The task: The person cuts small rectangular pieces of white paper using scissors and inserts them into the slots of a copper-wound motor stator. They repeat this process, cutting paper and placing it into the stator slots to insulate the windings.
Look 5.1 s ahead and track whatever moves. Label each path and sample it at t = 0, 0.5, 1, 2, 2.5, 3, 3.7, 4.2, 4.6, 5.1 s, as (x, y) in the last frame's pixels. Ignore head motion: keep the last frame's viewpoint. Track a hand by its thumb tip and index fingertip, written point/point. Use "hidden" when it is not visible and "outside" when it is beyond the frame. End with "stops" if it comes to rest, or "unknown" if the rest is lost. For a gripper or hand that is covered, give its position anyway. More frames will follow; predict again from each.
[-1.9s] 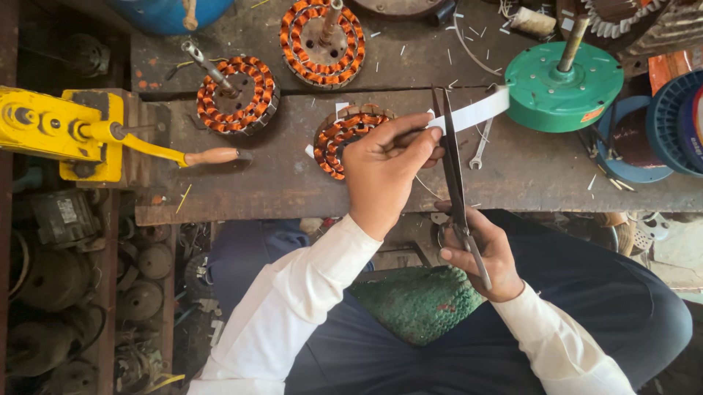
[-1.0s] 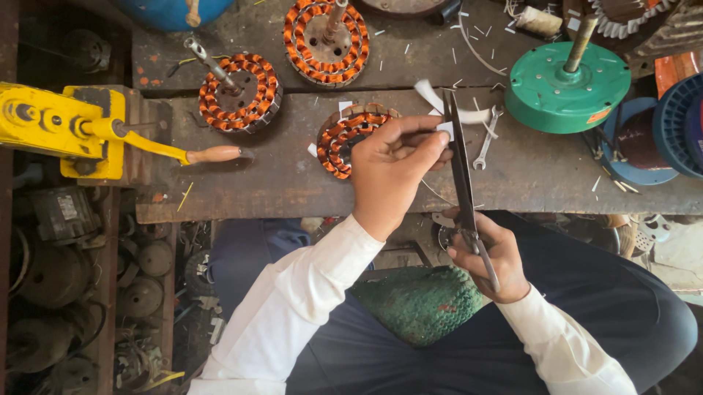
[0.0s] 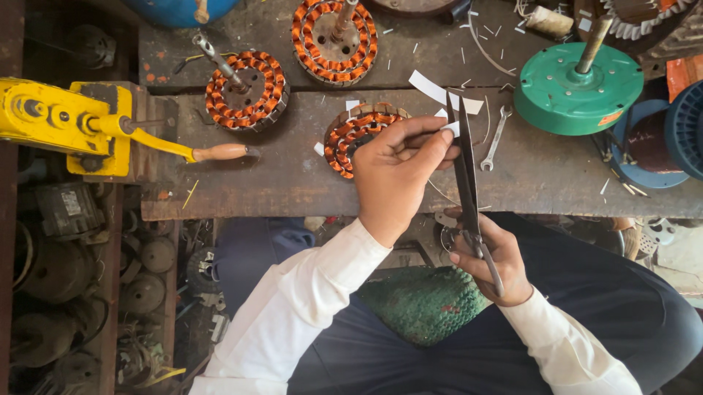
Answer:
large metal scissors: (469, 201) (464, 201) (481, 152) (461, 134) stops
small white paper piece: (451, 129) (445, 128) (389, 77) (410, 119) (413, 122) (413, 122) (409, 119) (406, 117) (405, 122) (395, 107)
left hand: (441, 136)/(443, 120) (436, 136)/(437, 118) (378, 91)/(375, 77) (395, 126)/(401, 113) (400, 122)/(404, 113) (401, 120)/(397, 123) (411, 119)/(408, 93) (398, 116)/(401, 108) (398, 118)/(398, 118) (342, 89)/(329, 70)
right hand: (451, 261)/(448, 211) (450, 257)/(447, 212) (476, 202)/(513, 160) (422, 119)/(421, 114) (421, 121)/(412, 119) (423, 125)/(431, 116) (432, 108)/(421, 95) (411, 123)/(418, 112) (418, 129)/(424, 117) (401, 111)/(412, 104)

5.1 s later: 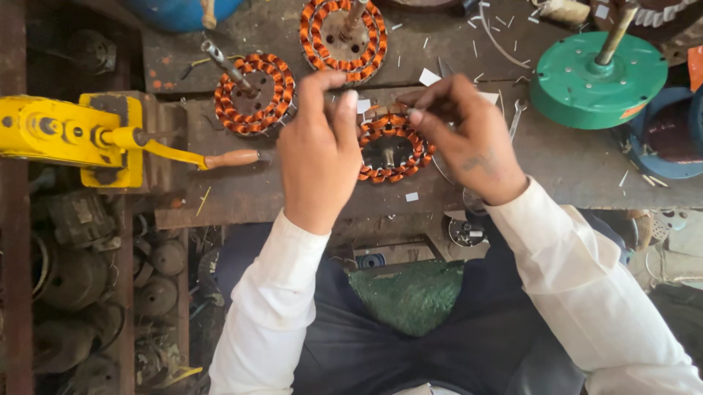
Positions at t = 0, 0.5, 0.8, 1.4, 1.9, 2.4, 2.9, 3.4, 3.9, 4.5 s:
copper-wound motor stator: (390, 145) (356, 158) (362, 160) (393, 161) (397, 162) (400, 161) (408, 165) (412, 179) stops
small white paper piece: (408, 112) (380, 221) (405, 197) hidden hidden hidden hidden (420, 183) (421, 189) (421, 189)
left hand: (355, 96)/(340, 77) (366, 156)/(334, 119) (350, 159)/(349, 112) (396, 173)/(387, 139) (398, 174)/(395, 141) (398, 171)/(394, 158) (395, 174)/(399, 165) (403, 193)/(405, 185) stops
right hand: (413, 115)/(424, 108) (386, 227)/(389, 210) (415, 205)/(414, 195) (426, 178)/(424, 158) (431, 181)/(428, 161) (430, 183)/(425, 160) (434, 185)/(432, 164) (429, 195)/(427, 186) stops

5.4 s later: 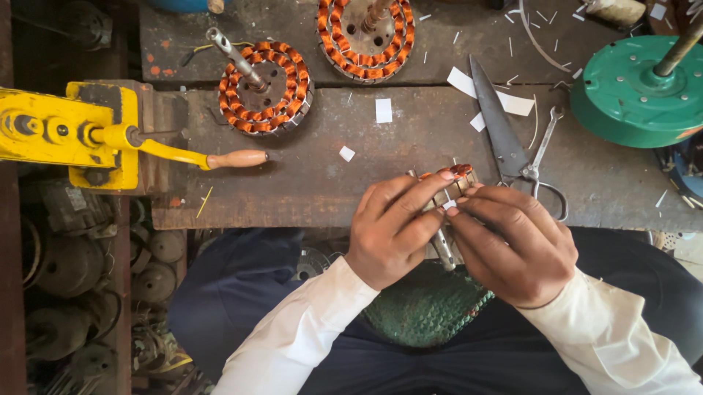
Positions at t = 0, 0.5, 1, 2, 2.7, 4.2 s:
copper-wound motor stator: (439, 192) (441, 192) (444, 186) (421, 184) (432, 190) (438, 203)
small white paper piece: (449, 204) (449, 205) (451, 191) (441, 189) (445, 186) hidden
left hand: (437, 220)/(436, 210) (432, 214)/(436, 209) (434, 201)/(426, 205) (437, 196)/(407, 166) (445, 198)/(414, 191) (452, 230)/(444, 180)
right hand: (464, 218)/(458, 207) (461, 216)/(456, 207) (460, 209)/(453, 194) (447, 195)/(454, 161) (451, 197)/(456, 173) (466, 209)/(455, 191)

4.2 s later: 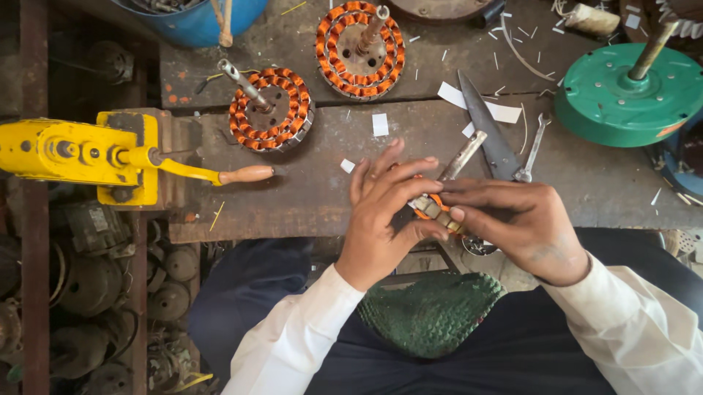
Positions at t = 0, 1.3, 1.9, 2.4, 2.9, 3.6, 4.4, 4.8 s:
copper-wound motor stator: (433, 211) (446, 215) (435, 182) (434, 178) (432, 183) (438, 168) (426, 157) (422, 167)
left hand: (447, 236)/(436, 188) (466, 245)/(453, 188) (434, 203)/(441, 154) (446, 198)/(455, 155) (442, 201)/(454, 157) (428, 177)/(425, 171) (418, 147)/(395, 133) (413, 158)/(387, 131)
right hand: (460, 216)/(449, 199) (468, 214)/(469, 211) (451, 199)/(455, 185) (458, 190)/(465, 178) (466, 192)/(459, 184) (458, 179)/(460, 171) (525, 119)/(528, 101) (512, 129)/(520, 101)

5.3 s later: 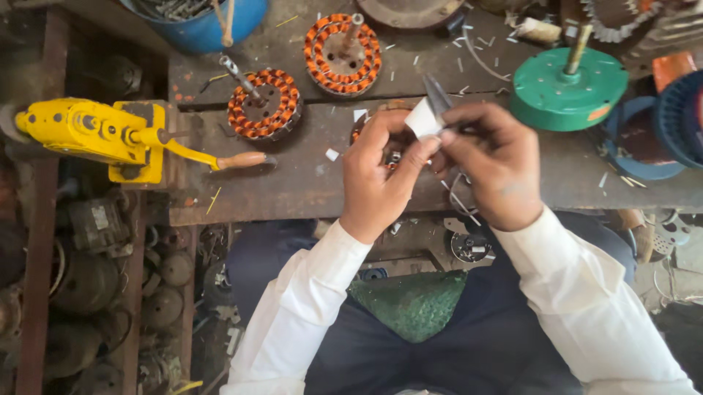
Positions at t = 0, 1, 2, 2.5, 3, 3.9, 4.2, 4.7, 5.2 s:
large metal scissors: (442, 108) (514, 188) (463, 202) (461, 201) (466, 203) (460, 204) (456, 204) (491, 146) (448, 73)
long white paper strip: (423, 118) (446, 72) (476, 123) (475, 123) (475, 126) (454, 122) stops
small white paper piece: hidden hidden hidden hidden hidden (444, 135) (442, 134) (374, 104) (374, 99)
left hand: (426, 137)/(416, 126) (418, 118)/(412, 91) (437, 140)/(434, 123) (434, 139)/(433, 125) (441, 139)/(439, 126) (433, 142)/(432, 127) (433, 141)/(431, 127) (378, 110)/(377, 89) (372, 108)/(363, 89)
right hand: (446, 136)/(444, 119) (513, 234)/(482, 195) (436, 271)/(440, 214) (439, 270)/(439, 214) (440, 267)/(442, 215) (439, 272)/(440, 218) (437, 269)/(437, 219) (491, 177)/(525, 145) (452, 142)/(461, 113)

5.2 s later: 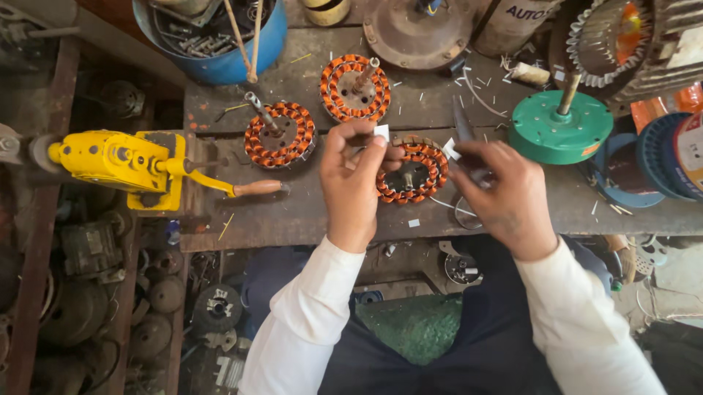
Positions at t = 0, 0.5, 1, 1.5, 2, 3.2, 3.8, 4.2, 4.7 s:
small white paper piece: (381, 133) (410, 149) (413, 159) (412, 154) (412, 164) (413, 158) (410, 161) (442, 144) (430, 174)
left hand: (379, 141)/(371, 124) (404, 161)/(398, 150) (403, 162)/(407, 153) (403, 158)/(403, 150) (405, 167)/(403, 161) (401, 160)/(408, 150) (400, 159)/(403, 155) (374, 142)/(369, 125) (403, 186)/(403, 158)
right hand: (452, 173)/(460, 147) (423, 155)/(425, 135) (423, 165)/(426, 153) (422, 158)/(420, 151) (425, 167)/(428, 156) (418, 171)/(420, 157) (415, 167)/(422, 152) (449, 133)/(454, 124) (437, 183)/(438, 173)

